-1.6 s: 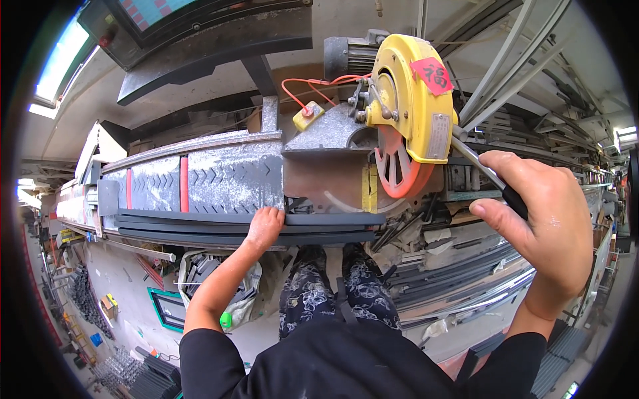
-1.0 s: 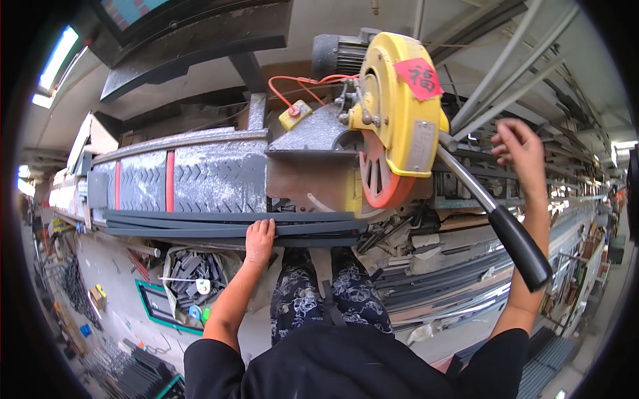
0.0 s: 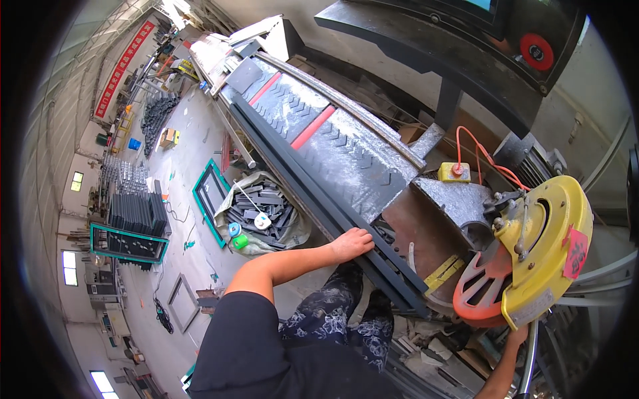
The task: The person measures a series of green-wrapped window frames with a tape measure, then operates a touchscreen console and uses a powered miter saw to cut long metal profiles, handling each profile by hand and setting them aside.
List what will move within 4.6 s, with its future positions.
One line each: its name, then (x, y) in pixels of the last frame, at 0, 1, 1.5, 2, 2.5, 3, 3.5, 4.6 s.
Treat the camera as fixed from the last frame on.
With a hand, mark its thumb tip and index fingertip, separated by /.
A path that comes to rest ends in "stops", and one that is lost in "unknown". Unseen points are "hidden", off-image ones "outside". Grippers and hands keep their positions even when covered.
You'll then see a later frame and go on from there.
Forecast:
yellow miter saw head with lever handle: (541, 251) (541, 251) (541, 251) (541, 251) (541, 251) (541, 251) (525, 262) (491, 250)
single dark gray metal profile: (324, 204) (371, 181) (352, 152) (362, 159) (380, 170) (373, 159) (371, 157) (379, 158)
left hand: (365, 250)/(369, 247) (357, 174)/(358, 172) (375, 174)/(375, 172) (345, 147)/(347, 147) (394, 193)/(404, 181) (401, 193)/(403, 182) (400, 195)/(404, 184) (396, 185)/(399, 176)
right hand: (513, 322)/(521, 316) (423, 242)/(429, 237) (442, 238)/(434, 243) (439, 225)/(432, 228) (437, 217)/(430, 221) (483, 354)/(491, 348) outside/(507, 380) (395, 347)/(398, 354)

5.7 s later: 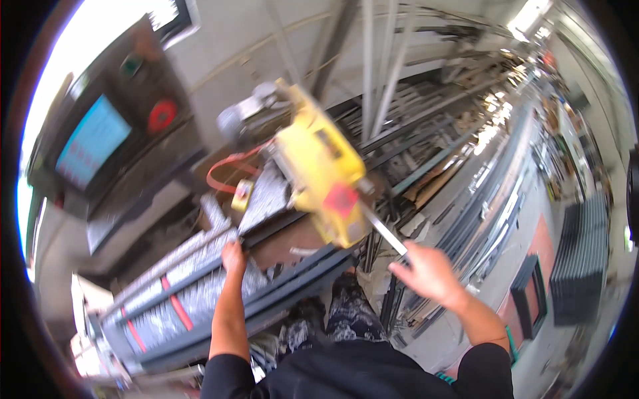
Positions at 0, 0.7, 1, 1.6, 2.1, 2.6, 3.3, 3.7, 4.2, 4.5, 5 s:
yellow miter saw head with lever handle: (321, 178) (295, 157) stops
single dark gray metal profile: (215, 265) (204, 310) (203, 304) (200, 304) (197, 324) (197, 337) (215, 355) (224, 391) outside outside hidden
bundle of dark gray metal profiles: (265, 301) (265, 301) (221, 330) (232, 319) (231, 335) (223, 345) (236, 351) (243, 392) outside outside outside
left hand: (246, 252)/(238, 247) (289, 292)/(282, 289) (267, 305)/(262, 303) (298, 303)/(301, 283) (294, 322)/(303, 308) (269, 333)/(270, 325) (291, 329)/(293, 325) (334, 351)/(336, 343) outside outside outside
right hand: (395, 266)/(409, 255) (301, 296)/(281, 268) (311, 280)/(292, 261) (310, 279)/(297, 267) (338, 314)/(319, 302) (350, 342)/(320, 317) (373, 330)/(348, 322) (401, 318)/(386, 308) (390, 366)/(366, 374) (386, 395)/outside outside

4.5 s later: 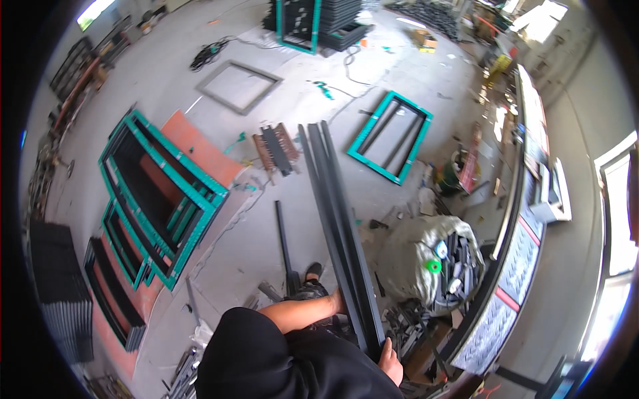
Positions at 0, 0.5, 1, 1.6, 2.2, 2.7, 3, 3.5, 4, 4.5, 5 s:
bundle of dark gray metal profiles: (339, 231) (361, 209) (387, 205) (390, 210) (390, 206) stops
green tape measure: (433, 266) (433, 266) (433, 266) (433, 266) (433, 266) (433, 266) (433, 266) (433, 266) (433, 266) (341, 332) (327, 334)
left hand: (358, 280)/(368, 286) (372, 239)/(384, 241) (387, 218)/(399, 216) (405, 225)/(409, 234) (410, 233)/(408, 236) (363, 275)/(358, 272) (349, 314)/(349, 321) (346, 342)/(341, 346) (337, 339)/(337, 341) (342, 330)/(341, 334) (328, 336)/(327, 333)
right hand: (374, 358)/(392, 340) (395, 312)/(419, 283) (436, 253)/(443, 229) (438, 241)/(444, 232) (428, 237)/(430, 227) (401, 250)/(397, 242) (394, 267)/(389, 261) (383, 297)/(386, 281) (354, 315)/(348, 303) (343, 319)/(340, 313) (346, 327)/(349, 321)

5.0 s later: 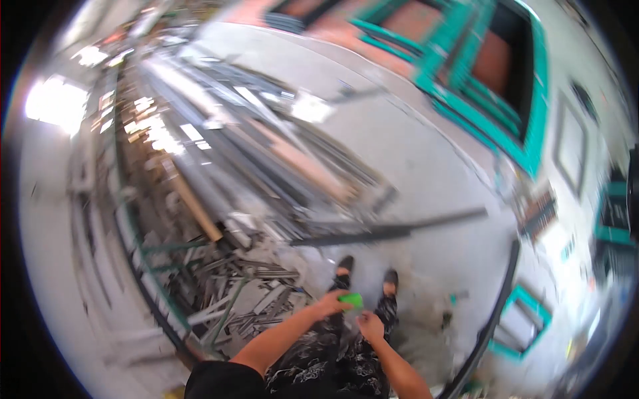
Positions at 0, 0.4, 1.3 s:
green tape measure: (350, 300) (318, 341) (263, 341)
left hand: (351, 306)/(350, 296) (318, 357)/(295, 336) outside
right hand: (356, 318)/(361, 317) (311, 326)/(305, 325) (243, 335)/(250, 336)

